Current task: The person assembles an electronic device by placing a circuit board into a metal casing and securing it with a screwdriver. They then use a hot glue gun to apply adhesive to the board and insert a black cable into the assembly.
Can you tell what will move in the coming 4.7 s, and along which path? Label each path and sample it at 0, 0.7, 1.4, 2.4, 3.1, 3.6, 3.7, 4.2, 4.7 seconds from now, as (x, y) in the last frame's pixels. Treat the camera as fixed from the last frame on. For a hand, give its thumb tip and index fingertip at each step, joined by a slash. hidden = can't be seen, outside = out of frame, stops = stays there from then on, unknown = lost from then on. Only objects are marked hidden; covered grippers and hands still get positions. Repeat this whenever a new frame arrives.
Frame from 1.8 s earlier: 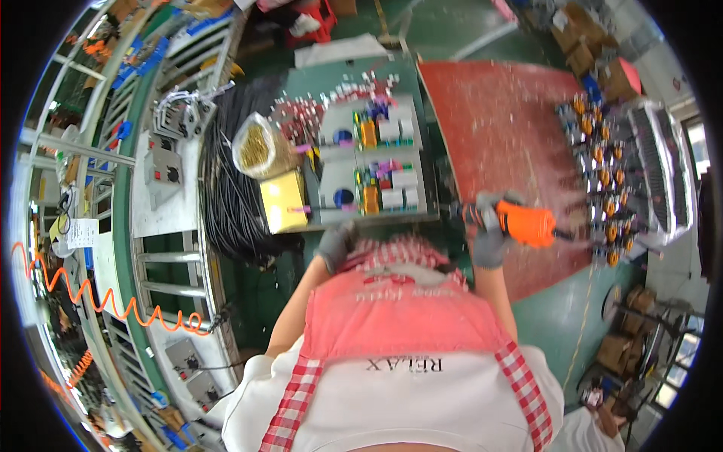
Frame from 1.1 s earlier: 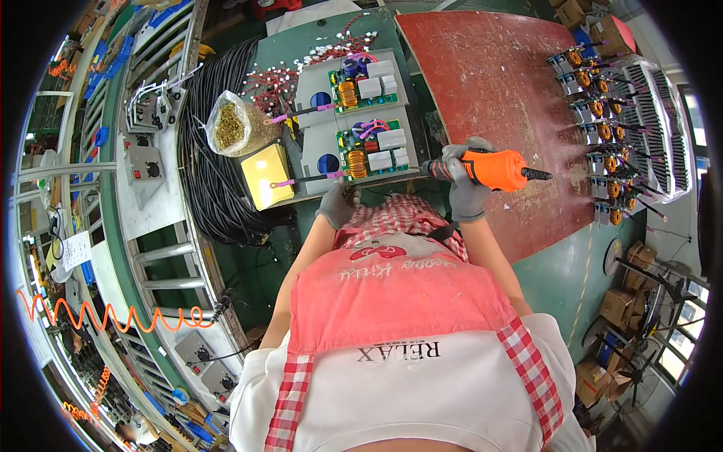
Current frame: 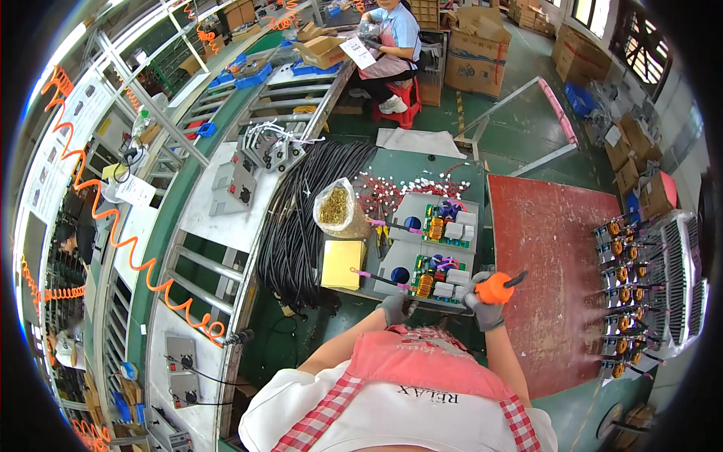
orange electric screwdriver: (489, 290) (490, 298) (423, 254) (451, 279) (429, 307) (438, 278) (435, 277) (517, 294) (528, 247)
left hand: (406, 291)/(413, 296) (410, 283)/(414, 290) (353, 298)/(364, 303) (394, 290)/(398, 297) (397, 289)/(404, 296) (396, 285)/(400, 291) (396, 286)/(401, 291) (412, 287)/(420, 291) (435, 250)/(439, 259)
right hand: (467, 297)/(476, 281) (462, 295)/(474, 277) (386, 280)/(378, 283) (429, 282)/(438, 260) (408, 306)/(407, 294) (417, 285)/(418, 274) (415, 283)/(419, 271) (497, 291)/(523, 270) (512, 256)/(527, 229)

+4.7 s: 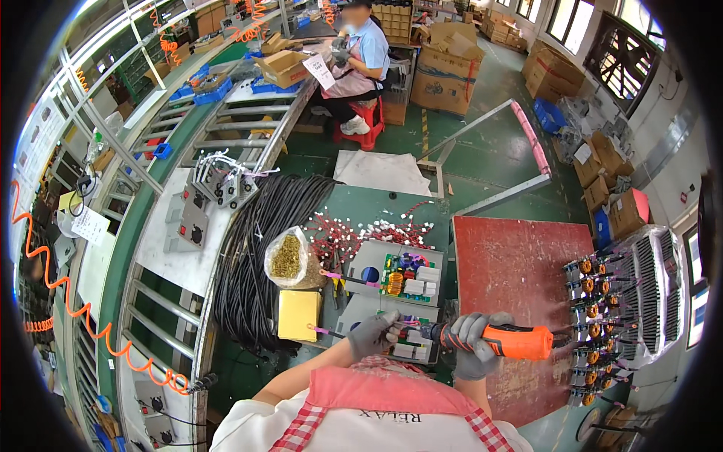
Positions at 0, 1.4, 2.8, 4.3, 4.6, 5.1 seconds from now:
orange electric screwdriver: (495, 338) (499, 334) (501, 331) (489, 327) (475, 336) (476, 308)
left hand: (394, 311)/(399, 319) (372, 313)/(379, 308) (404, 315)/(407, 327) (397, 322)/(400, 323) (398, 323)/(401, 326) (400, 317)/(404, 326)
right hand: (477, 346)/(496, 319) (480, 327)/(497, 315) (481, 325)/(498, 311) (468, 319)/(487, 304) (449, 333)/(458, 319) (449, 315)/(455, 299)

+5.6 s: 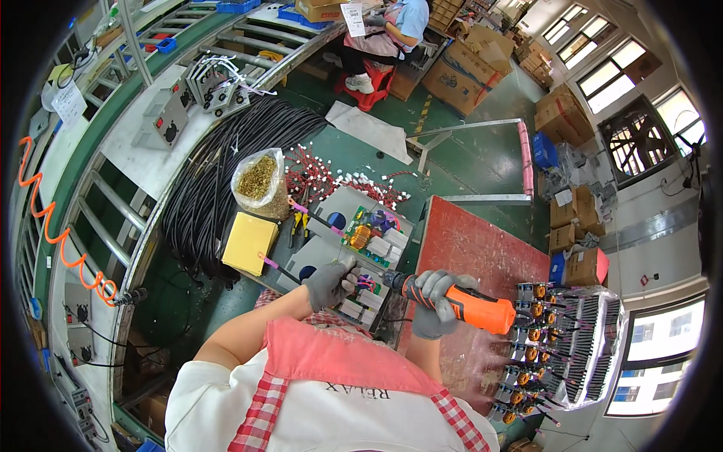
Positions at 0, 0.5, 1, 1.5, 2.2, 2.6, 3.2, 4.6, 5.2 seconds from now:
orange electric screwdriver: (456, 302) (453, 261) (439, 217) (422, 199) (414, 194) (405, 186) (484, 269) (481, 301) (461, 285)
left hand: (352, 259)/(357, 266) (352, 236)/(356, 244) (348, 207)/(359, 214) (363, 223)/(352, 219) (364, 223)/(355, 219) (367, 224)/(357, 220) (365, 219)/(373, 222) (365, 255)/(367, 268) (321, 260)/(329, 261)
right hand: (439, 303)/(465, 277) (441, 264)/(464, 237) (440, 221)/(458, 194) (407, 194)/(429, 179) (395, 192)/(409, 176) (380, 190)/(388, 175) (466, 260)/(493, 242) (471, 294)/(493, 279) (446, 273)/(464, 263)

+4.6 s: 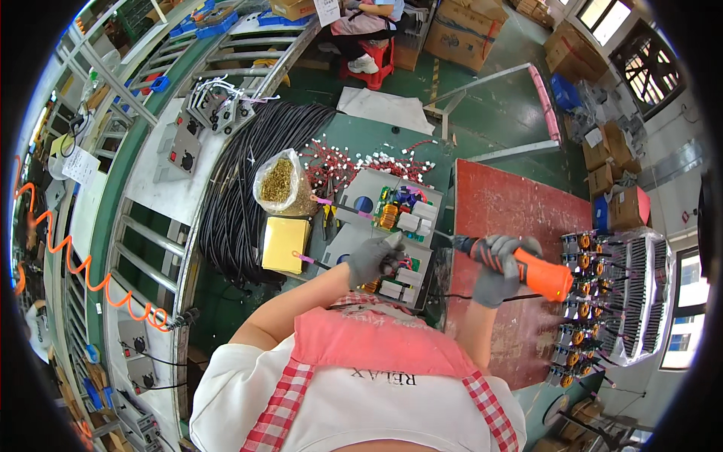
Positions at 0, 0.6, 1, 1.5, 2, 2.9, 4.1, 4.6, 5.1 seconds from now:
orange electric screwdriver: (515, 264) (496, 249) (496, 245) (487, 243) (461, 237) (462, 212) stops
left hand: (395, 234)/(400, 246) (354, 247)/(362, 246) (357, 246)/(361, 254) (356, 251)/(362, 256) (362, 252)/(367, 256) (362, 216)/(364, 219) (355, 35)/(354, 18) (349, 33)/(348, 20) (345, 34)/(345, 20)
right hand: (503, 259)/(525, 239) (478, 239)/(496, 225) (476, 233)/(495, 219) (465, 232)/(484, 218) (434, 240)/(442, 226) (438, 221)/(445, 202) (441, 214)/(451, 197) stops

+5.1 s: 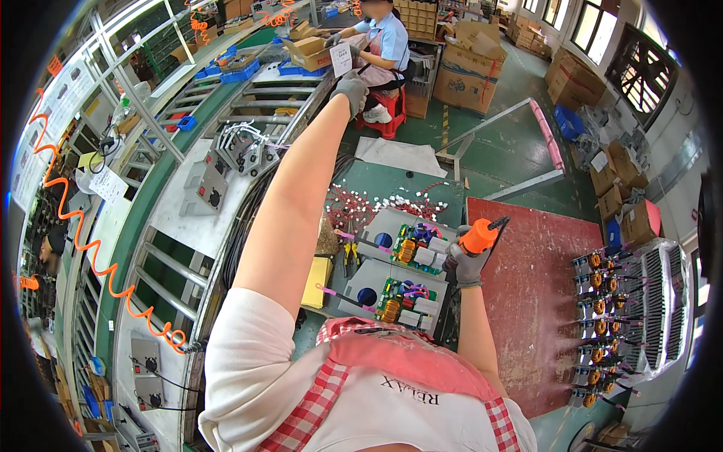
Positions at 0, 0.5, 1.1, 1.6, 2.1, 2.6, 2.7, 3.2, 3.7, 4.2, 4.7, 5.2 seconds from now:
orange electric screwdriver: (473, 241) (475, 245) (487, 307) (481, 303) (469, 288) (464, 282) (463, 272) (449, 241) (435, 234) (430, 235) (407, 222) (458, 238)
left hand: (361, 85)/(361, 72) (394, 153)/(395, 154) (405, 261)/(409, 272) (394, 257)/(401, 265) (386, 258)/(390, 266) (380, 261)/(388, 264) (382, 263)/(392, 267) (366, 286)/(370, 279) (368, 282)/(376, 285) (372, 285)/(376, 289) (370, 283)/(377, 284) (373, 273)/(380, 278)
right hand: (454, 247)/(463, 231) (451, 253)/(461, 237) (457, 302)/(484, 282) (452, 301)/(479, 278) (446, 291)/(468, 260) (448, 284)/(463, 252) (444, 271)/(455, 245) (425, 238)/(439, 219) (414, 232)/(424, 216) (403, 243)/(405, 227) (389, 237)/(389, 222) (437, 237)/(445, 216)

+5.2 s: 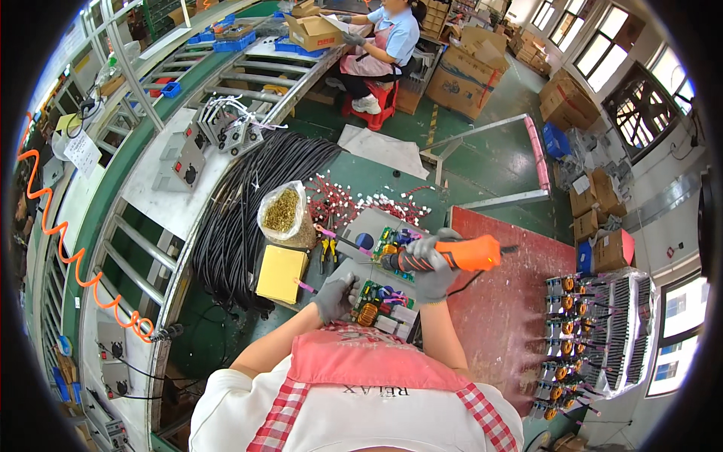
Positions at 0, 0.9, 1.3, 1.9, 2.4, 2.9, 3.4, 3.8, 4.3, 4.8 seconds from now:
orange electric screwdriver: (450, 257) (482, 304) (484, 308) (496, 247) (484, 229) (480, 214) (507, 358) (488, 376) (472, 373) (463, 368)
left hand: (351, 274)/(358, 280) (370, 278)/(375, 282) (378, 278)/(383, 285) (349, 260)/(350, 268) (338, 251)/(333, 262) (339, 248)/(336, 258) (324, 275)/(331, 277) (309, 267)/(315, 265) (281, 245)/(287, 238) (317, 304)/(321, 307)
right hand: (429, 253)/(439, 232) (458, 306)/(475, 282) (468, 312)/(486, 289) (477, 242)/(493, 232) (459, 231)/(471, 218) (463, 212)/(471, 209) (521, 347)/(517, 348) (502, 369)/(497, 362) (468, 334)/(468, 329) (315, 299)/(328, 298)

